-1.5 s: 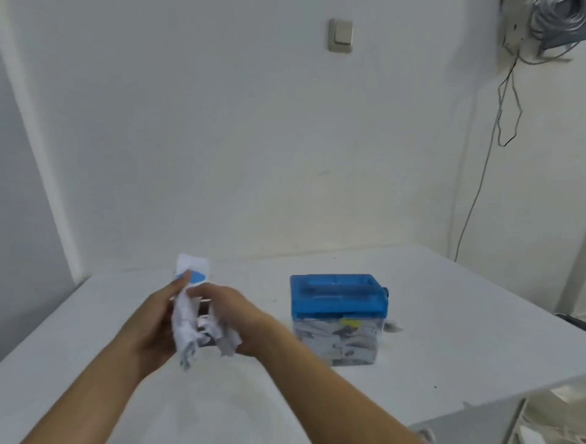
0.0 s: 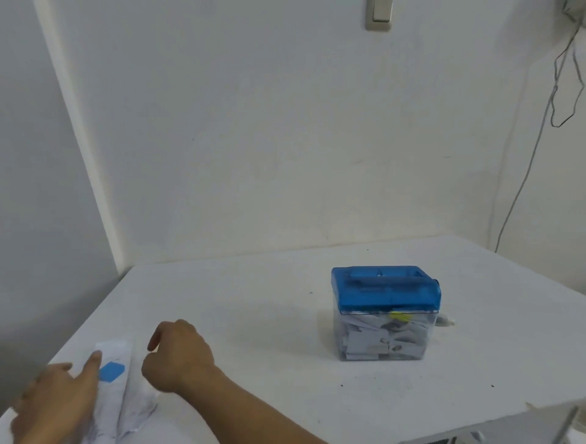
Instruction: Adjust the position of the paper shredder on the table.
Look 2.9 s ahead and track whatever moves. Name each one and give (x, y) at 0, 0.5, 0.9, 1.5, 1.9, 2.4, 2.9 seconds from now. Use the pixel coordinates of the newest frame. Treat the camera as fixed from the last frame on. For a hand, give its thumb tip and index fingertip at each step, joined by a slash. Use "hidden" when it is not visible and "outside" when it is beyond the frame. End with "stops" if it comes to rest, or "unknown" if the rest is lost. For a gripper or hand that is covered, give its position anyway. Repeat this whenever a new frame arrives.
bunch of crumpled white paper with blue mark: (114, 398) (137, 388) (137, 388) (137, 388) hidden hidden hidden
paper shredder with blue lid and clear bin: (385, 312) (385, 312) (389, 314) (394, 318) (395, 300) (388, 254) (387, 245)
left hand: (97, 345)/(65, 375) (320, 256)/(302, 253) (355, 270)/(339, 269) (360, 282)/(343, 271) (362, 274)/(344, 261) (366, 236)/(347, 231) (364, 223)/(342, 224)
right hand: (160, 361)/(159, 345) (395, 259)/(395, 250) (414, 275)/(408, 261) (413, 295)/(412, 268) (418, 281)/(424, 261) (406, 241)/(409, 229) (402, 234)/(406, 225)

